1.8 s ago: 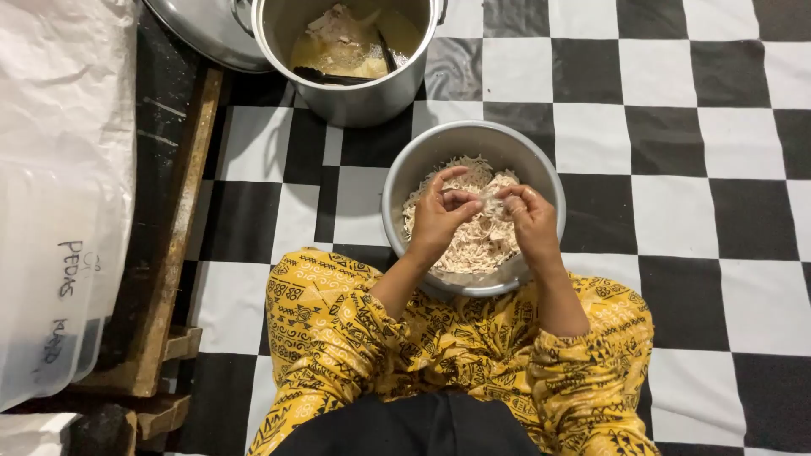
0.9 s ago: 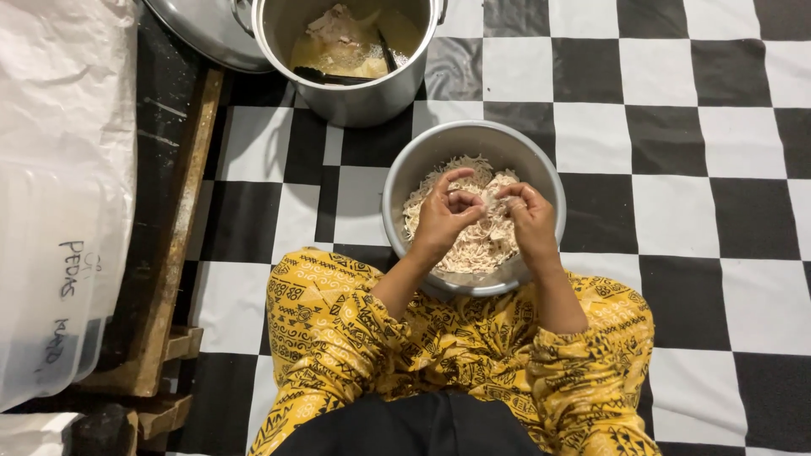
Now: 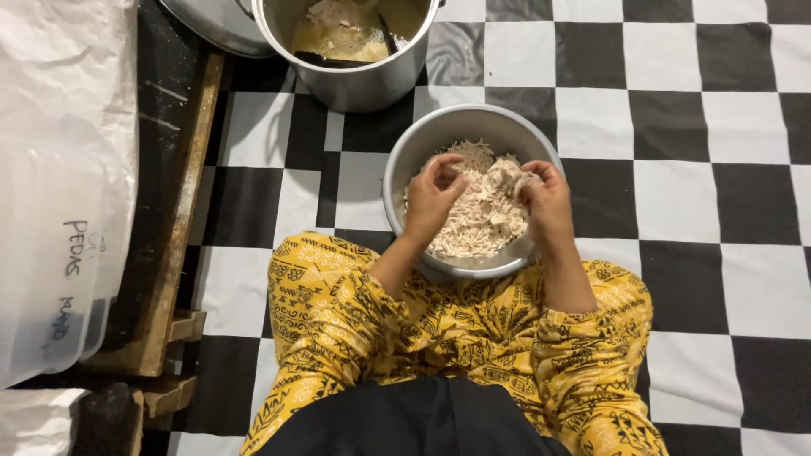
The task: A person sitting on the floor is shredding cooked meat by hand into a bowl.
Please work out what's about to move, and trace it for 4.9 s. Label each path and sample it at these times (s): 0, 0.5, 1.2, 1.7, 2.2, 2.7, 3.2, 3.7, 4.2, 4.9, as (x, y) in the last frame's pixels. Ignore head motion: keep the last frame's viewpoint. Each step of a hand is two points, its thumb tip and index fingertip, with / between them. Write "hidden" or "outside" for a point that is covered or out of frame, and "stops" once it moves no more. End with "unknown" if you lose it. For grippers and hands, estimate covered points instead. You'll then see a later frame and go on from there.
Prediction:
small piece of cooked chicken: (523, 186) (538, 190) (490, 190) (514, 177) (527, 184) (501, 181) (509, 179) (482, 188) (478, 193) (463, 193)
left hand: (469, 181)/(463, 159) (488, 217)/(492, 209) (480, 190)/(479, 186) (476, 183)/(466, 189) (465, 187)/(453, 188) (472, 185)/(470, 181) (447, 180)/(455, 179) (490, 194)/(476, 171) (487, 198)/(477, 166) (491, 200)/(472, 159)
right hand: (521, 185)/(525, 168) (533, 185)/(540, 173) (496, 197)/(500, 177) (512, 181)/(521, 161) (525, 174)/(533, 155) (510, 183)/(512, 165) (507, 185)/(515, 165) (487, 199)/(496, 169) (485, 200)/(490, 188) (524, 192)/(508, 179)

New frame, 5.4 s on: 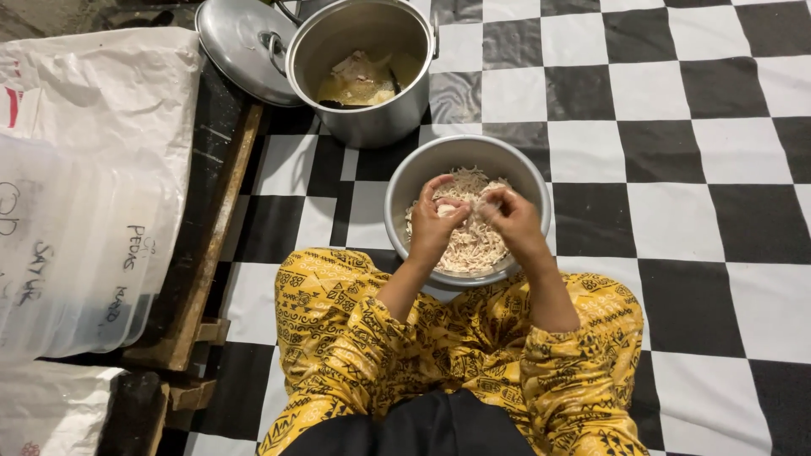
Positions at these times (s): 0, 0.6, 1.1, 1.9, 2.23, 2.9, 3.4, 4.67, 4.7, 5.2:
small piece of cooked chicken: (451, 208) (448, 207) (456, 204) (472, 211) stops
left hand: (470, 209)/(449, 174) (463, 206)/(443, 176) (456, 207)/(462, 192) (476, 217)/(460, 184) (475, 213)/(455, 178) (476, 218)/(461, 183) (470, 212)/(457, 181) stops

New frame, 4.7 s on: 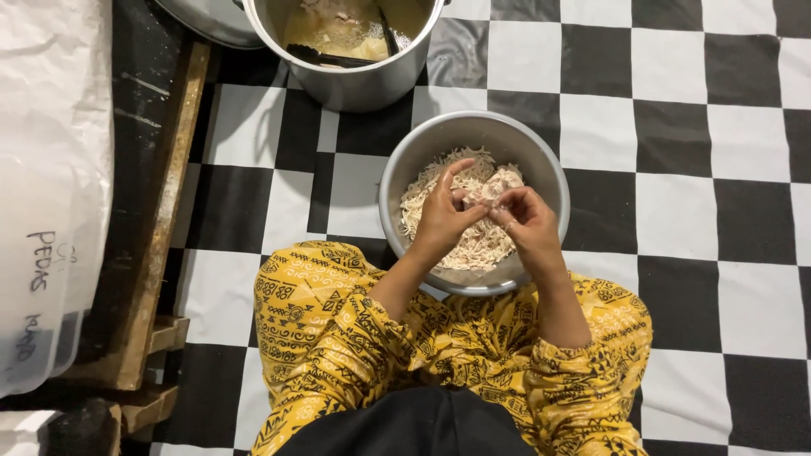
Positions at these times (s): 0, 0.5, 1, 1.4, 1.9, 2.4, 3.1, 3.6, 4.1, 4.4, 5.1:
left hand: (484, 212)/(471, 159) (488, 211)/(476, 164) (488, 213)/(474, 163) (482, 202)/(463, 156) (470, 209)/(465, 163) (482, 212)/(468, 165) (480, 201)/(475, 176) (483, 210)/(475, 172) (485, 211)/(472, 167) (485, 212)/(469, 163) (484, 207)/(466, 160)
right hand: (489, 216)/(497, 204) (506, 208)/(507, 194) (519, 204)/(514, 191) (512, 206)/(509, 186) (491, 216)/(494, 210) (489, 212)/(510, 188) (499, 206)/(502, 196) (495, 205)/(502, 191) (508, 204)/(508, 192) (485, 215)/(495, 203) (517, 202)/(513, 195)

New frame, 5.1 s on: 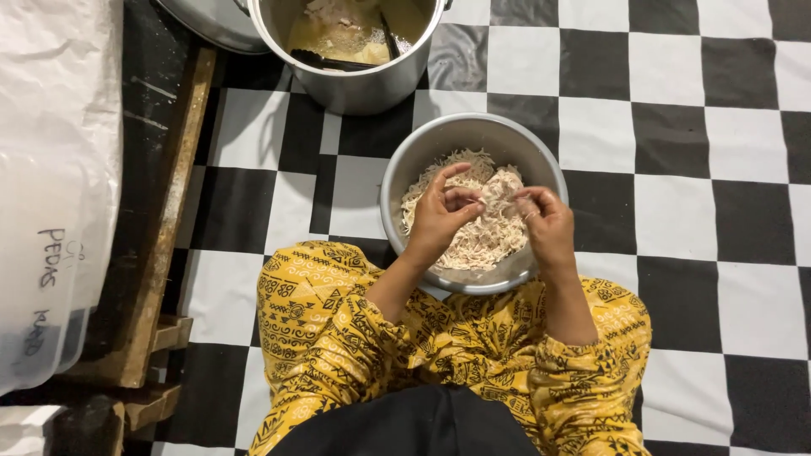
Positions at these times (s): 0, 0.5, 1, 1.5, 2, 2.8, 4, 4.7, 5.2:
large chunk of cooked chicken: (504, 182) (504, 182) (504, 182) (504, 182) (504, 182) (504, 182) (496, 193) (493, 203) (531, 213)
left hand: (485, 209)/(467, 163) (486, 210)/(468, 165) (489, 214)/(473, 168) (490, 215)/(471, 165) (445, 200)/(449, 179) (437, 191)/(442, 181) (479, 203)/(475, 186) (484, 226)/(478, 183) (456, 199)/(448, 174)
right hand: (517, 205)/(513, 197) (500, 216)/(502, 209) (492, 218)/(501, 206) (497, 211)/(501, 198) (493, 213)/(479, 218) (433, 211)/(434, 210) (502, 196)/(510, 168) (484, 212)/(511, 183) (519, 214)/(543, 191)

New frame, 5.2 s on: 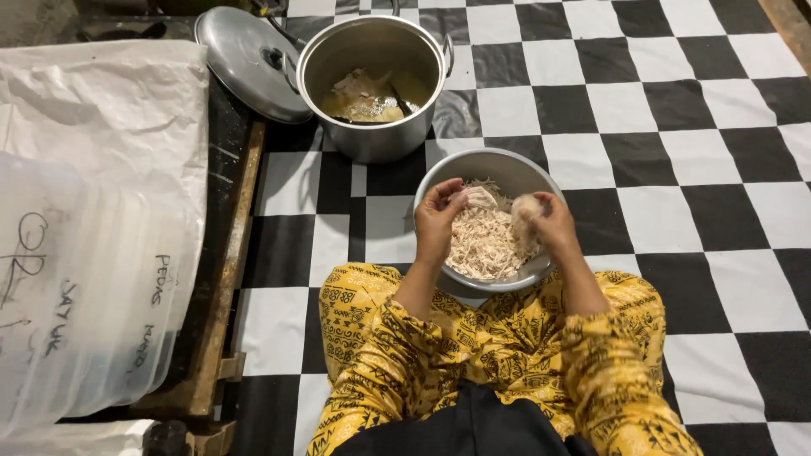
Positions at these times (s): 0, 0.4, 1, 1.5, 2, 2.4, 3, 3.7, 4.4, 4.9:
large chunk of cooked chicken: (526, 215) hidden hidden hidden hidden (514, 199) stops
strip of cooked chicken: (478, 195) (506, 214) (489, 211) (491, 216) (490, 217) (486, 215) (489, 214) (491, 218) (507, 232) (501, 213)
left hand: (469, 196)/(459, 179) (496, 226)/(491, 217) (487, 221)/(484, 196) (488, 216)/(477, 190) (486, 219)/(474, 187) (486, 216)/(469, 182) (483, 217)/(461, 179) (486, 223)/(471, 182) (477, 207)/(465, 192) (492, 218)/(490, 208)
right hand: (517, 216)/(532, 196) (497, 218)/(511, 181) (494, 223)/(500, 198) (490, 221)/(495, 205) (490, 220)/(500, 208) (512, 216)/(510, 207) (496, 220)/(499, 214) (488, 227)/(489, 212) (511, 215)/(510, 206) (532, 207)/(539, 200)

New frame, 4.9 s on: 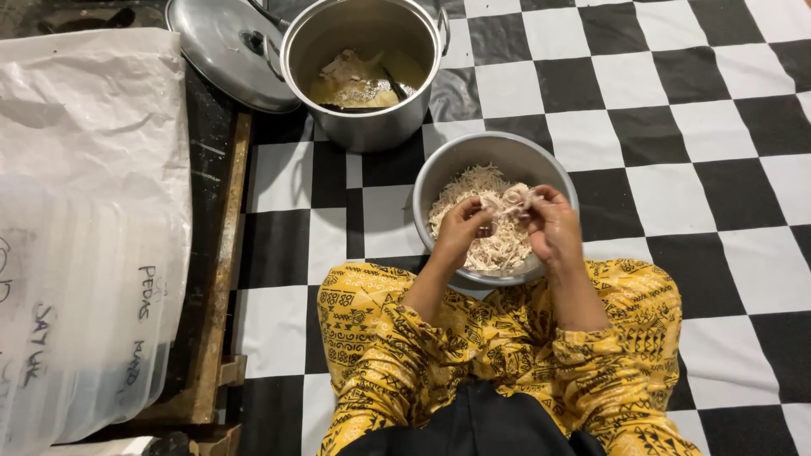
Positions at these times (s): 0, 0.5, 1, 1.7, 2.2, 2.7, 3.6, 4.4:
strip of cooked chicken: (502, 206) (487, 203) (482, 205) (469, 206) (477, 209) (477, 210) (479, 214) (485, 213)
left hand: (493, 212)/(490, 201) (484, 203)/(480, 194) (496, 213)/(484, 199) (490, 212)/(484, 194) (494, 219)/(486, 196) (492, 219)/(480, 192) (491, 219)/(482, 188) (494, 214)/(475, 177)
right hand: (535, 199)/(542, 191) (514, 206)/(520, 193) (509, 213)/(513, 197) (512, 210)/(509, 197) (495, 219)/(501, 203) (496, 219)/(501, 205) (488, 225)/(498, 212) (497, 225)/(499, 207)

